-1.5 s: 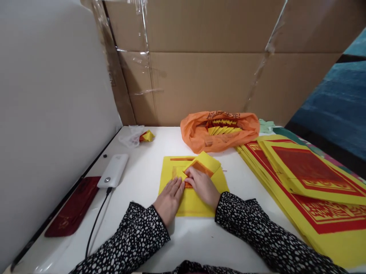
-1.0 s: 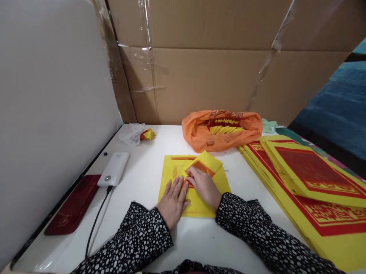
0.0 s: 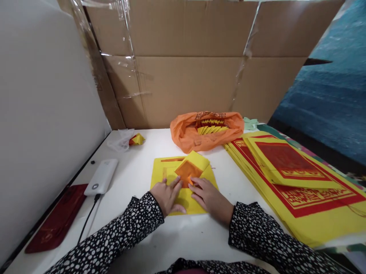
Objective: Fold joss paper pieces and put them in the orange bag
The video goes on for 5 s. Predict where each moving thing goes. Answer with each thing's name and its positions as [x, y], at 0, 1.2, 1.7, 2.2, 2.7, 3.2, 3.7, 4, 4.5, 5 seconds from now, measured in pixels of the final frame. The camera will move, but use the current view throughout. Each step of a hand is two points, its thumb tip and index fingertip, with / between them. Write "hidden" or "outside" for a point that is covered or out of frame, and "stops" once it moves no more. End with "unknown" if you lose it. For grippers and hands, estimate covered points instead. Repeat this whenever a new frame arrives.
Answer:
yellow joss paper with orange foil: [189, 171] [197, 179] [194, 176] [199, 175] [199, 175] [198, 175] [198, 178] [193, 176] [183, 178] [183, 172]
left hand: [185, 211]/[184, 182] [171, 188]/[179, 185] [169, 180]/[172, 178] [175, 189]/[182, 182] [178, 191]/[184, 182] [181, 198]/[185, 183] [191, 215]/[194, 190] [180, 183]/[186, 164] [178, 185]/[181, 181] [177, 173]/[180, 169]
right hand: [193, 194]/[187, 186] [188, 160]/[190, 159] [179, 185]/[183, 188] [186, 178]/[184, 177] [186, 177]/[183, 180] [187, 185]/[185, 186] [214, 167]/[211, 171] [202, 174]/[200, 167] [194, 188]/[189, 185] [191, 175]/[187, 172]

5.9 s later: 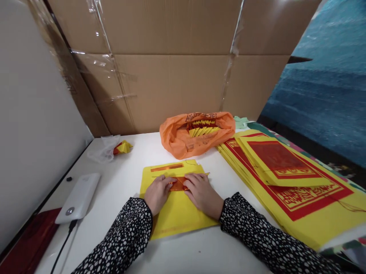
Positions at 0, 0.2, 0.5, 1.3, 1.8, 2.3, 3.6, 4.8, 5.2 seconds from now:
yellow joss paper with orange foil: [178, 183] [179, 183] [178, 183] [180, 182] [184, 172] [178, 193] [177, 184] [169, 183] [166, 183]
left hand: [171, 183]/[177, 181] [170, 183]/[177, 181] [170, 182]/[177, 180] [180, 180]/[180, 176] [177, 170]/[175, 172] [176, 200]/[180, 190] [175, 190]/[169, 194] [163, 184]/[161, 172] [164, 182]/[152, 171]
right hand: [185, 191]/[183, 187] [186, 191]/[183, 186] [186, 189]/[182, 183] [183, 218]/[175, 190] [198, 182]/[191, 167] [186, 203]/[179, 205] [180, 223]/[174, 200] [173, 197]/[174, 186] [176, 196]/[179, 196]

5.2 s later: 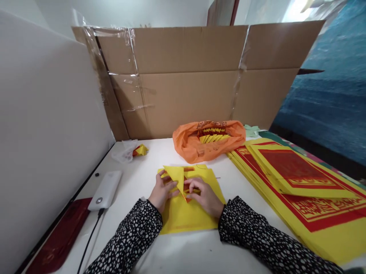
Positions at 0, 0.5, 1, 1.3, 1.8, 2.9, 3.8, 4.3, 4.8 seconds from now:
yellow joss paper with orange foil: [179, 181] [180, 176] [178, 177] [180, 177] [180, 176] [184, 177] [184, 187] [186, 185] [188, 185]
left hand: [177, 180]/[166, 170] [182, 180]/[180, 179] [184, 182]/[182, 178] [186, 185]/[181, 183] [187, 184]/[181, 184] [180, 180]/[181, 175] [181, 202]/[186, 193] [183, 186]/[180, 188] [183, 186]/[181, 188]
right hand: [188, 193]/[192, 194] [190, 182]/[192, 180] [189, 185]/[189, 174] [186, 188]/[190, 180] [187, 184]/[191, 187] [192, 181]/[189, 167] [188, 193]/[188, 194] [184, 216]/[181, 198] [184, 226]/[183, 200]

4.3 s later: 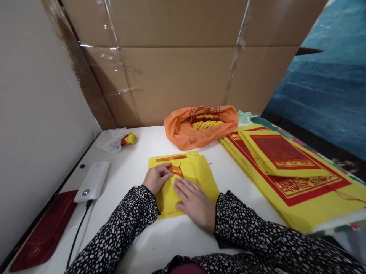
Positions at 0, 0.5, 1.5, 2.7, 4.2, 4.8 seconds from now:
yellow joss paper with orange foil: [177, 174] [179, 173] [176, 174] [170, 169] hidden hidden
yellow joss paper with orange foil: [174, 193] [174, 193] [174, 193] [174, 193] [174, 193] [184, 186]
left hand: [174, 174]/[171, 176] [174, 174]/[172, 176] [176, 184]/[177, 175] [164, 162]/[165, 162] [174, 181]/[174, 166] [176, 217]/[183, 194]
right hand: [176, 202]/[172, 186] [175, 211]/[174, 187] [174, 219]/[173, 189] [179, 168]/[183, 175] [183, 126]/[185, 121] [194, 160]/[193, 155]

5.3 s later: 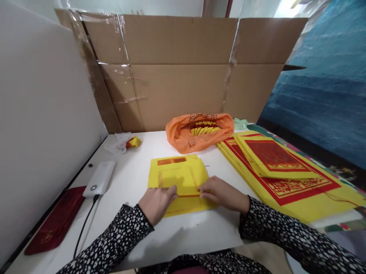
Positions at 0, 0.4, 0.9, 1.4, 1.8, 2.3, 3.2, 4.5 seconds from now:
yellow joss paper with orange foil: [179, 180] [181, 174] [176, 174] [177, 171] [176, 168] [176, 168] [176, 171] [183, 170]
left hand: [175, 193]/[173, 194] [181, 184]/[182, 171] [181, 184]/[182, 172] [179, 184]/[181, 171] [177, 182]/[181, 170] [176, 181]/[181, 171] [167, 199]/[172, 182] [165, 192]/[174, 183]
right hand: [198, 193]/[201, 195] [188, 164]/[191, 166] [186, 162]/[192, 165] [187, 166]/[186, 159] [184, 192]/[182, 172] [182, 193]/[181, 174] [192, 207]/[187, 181] [177, 179]/[171, 179]

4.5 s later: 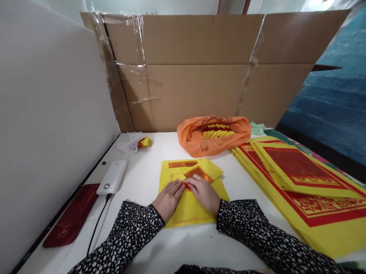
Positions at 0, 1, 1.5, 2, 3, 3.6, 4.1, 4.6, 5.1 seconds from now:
left hand: [176, 195]/[186, 186] [178, 198]/[186, 186] [188, 204]/[191, 185] [186, 191]/[193, 184] [175, 187]/[177, 189] [174, 193]/[178, 191] [178, 190]/[184, 187] [181, 197]/[191, 186] [184, 199]/[190, 186]
right hand: [190, 183]/[182, 182] [189, 184]/[182, 183] [200, 203]/[195, 194] [200, 184]/[198, 179] [188, 212]/[186, 189] [188, 196]/[187, 193] [192, 187]/[185, 182] [192, 186]/[183, 184] [191, 186]/[183, 184]

